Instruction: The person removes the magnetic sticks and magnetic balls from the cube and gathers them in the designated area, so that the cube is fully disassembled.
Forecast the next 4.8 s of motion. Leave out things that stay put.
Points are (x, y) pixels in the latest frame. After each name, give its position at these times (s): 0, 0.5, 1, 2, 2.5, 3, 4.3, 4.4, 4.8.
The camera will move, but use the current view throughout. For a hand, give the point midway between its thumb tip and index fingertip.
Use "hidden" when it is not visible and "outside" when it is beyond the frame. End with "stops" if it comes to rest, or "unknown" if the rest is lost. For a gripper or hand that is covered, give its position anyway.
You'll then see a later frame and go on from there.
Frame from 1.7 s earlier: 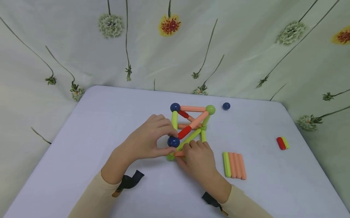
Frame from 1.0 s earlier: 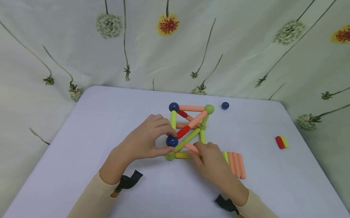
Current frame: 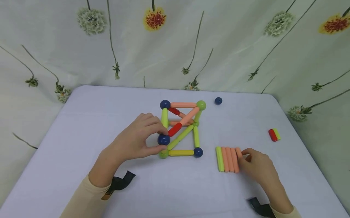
magnetic stick-and-ball cube structure: (182, 129) (182, 129) (182, 129) (175, 124) (164, 135) (163, 139) stops
dark blue magnetic ball: (164, 140) (163, 141) (163, 140) (172, 143) (190, 140) (191, 143) (193, 145) stops
long lime-green magnetic stick: (165, 119) (165, 119) (165, 119) (162, 126) (168, 140) (169, 145) stops
left hand: (160, 142) (159, 143) (152, 128) (151, 109) (143, 139) (151, 148) stops
right hand: (234, 155) (229, 149) (191, 150) (163, 143) (179, 140) (179, 142) (180, 144) stops

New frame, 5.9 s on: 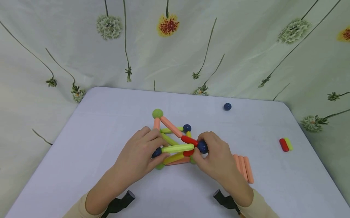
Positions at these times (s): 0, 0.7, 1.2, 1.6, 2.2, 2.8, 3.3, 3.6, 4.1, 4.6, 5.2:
dark blue magnetic ball: (203, 147) (202, 146) (204, 146) (205, 149) (209, 149) (223, 153) (229, 150) (229, 151) (224, 147) (222, 149) (238, 143)
long yellow magnetic stick: hidden hidden hidden hidden (198, 155) (209, 155) (213, 154) (213, 154) (209, 152) (209, 153) (228, 149)
short red magnetic stick: (189, 153) (188, 152) (189, 152) (192, 151) (192, 150) (193, 150) stops
right hand: (191, 145) (191, 144) (191, 144) (193, 151) (194, 150) (206, 156) (211, 153) (212, 153) (205, 150) (195, 155) (212, 149)

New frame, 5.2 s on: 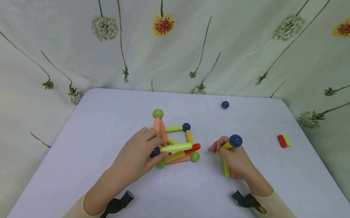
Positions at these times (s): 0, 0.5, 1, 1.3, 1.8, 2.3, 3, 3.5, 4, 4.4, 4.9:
dark blue magnetic ball: (236, 141) (239, 123) (238, 109) (235, 107) (232, 104) stops
long yellow magnetic stick: (225, 147) (239, 132) (245, 112) (240, 107) stops
right hand: (210, 147) (233, 123) (231, 107) (228, 106) (226, 103) (226, 105) (227, 106) (227, 106) (228, 106) (228, 104) (226, 102)

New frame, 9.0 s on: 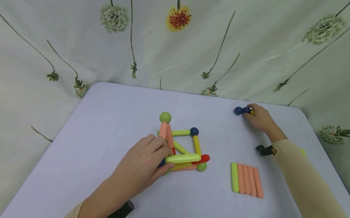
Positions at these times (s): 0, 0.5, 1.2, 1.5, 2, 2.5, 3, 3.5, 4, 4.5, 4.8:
long yellow magnetic stick: (253, 113) (255, 114) (268, 134) (274, 180) (267, 188) (269, 199) stops
short red magnetic stick: (202, 159) (201, 159) (203, 160) (205, 163) (204, 167) (205, 166) (200, 165) (203, 163) (246, 155) (318, 151) (314, 157)
right hand: (239, 109) (240, 111) (256, 132) (255, 164) (250, 169) (237, 161) (183, 163) (186, 161) (232, 149) (306, 149) (306, 153)

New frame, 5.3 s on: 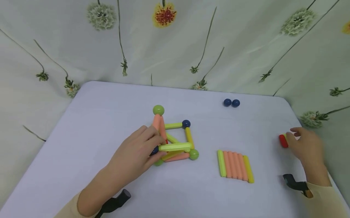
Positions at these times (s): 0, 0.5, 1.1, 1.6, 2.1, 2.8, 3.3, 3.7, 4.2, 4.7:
long lime-green magnetic stick: (175, 147) (177, 146) (179, 146) (213, 133) (260, 151) (259, 170) hidden hidden hidden hidden
left hand: (158, 151) (160, 150) (156, 152) (155, 153) (154, 153) (155, 151) (153, 151) (153, 151) (153, 149) (149, 154)
right hand: (279, 131) (192, 142) (173, 147) (209, 133) (253, 152) (244, 157) (191, 130) (165, 113) (156, 111) (156, 113)

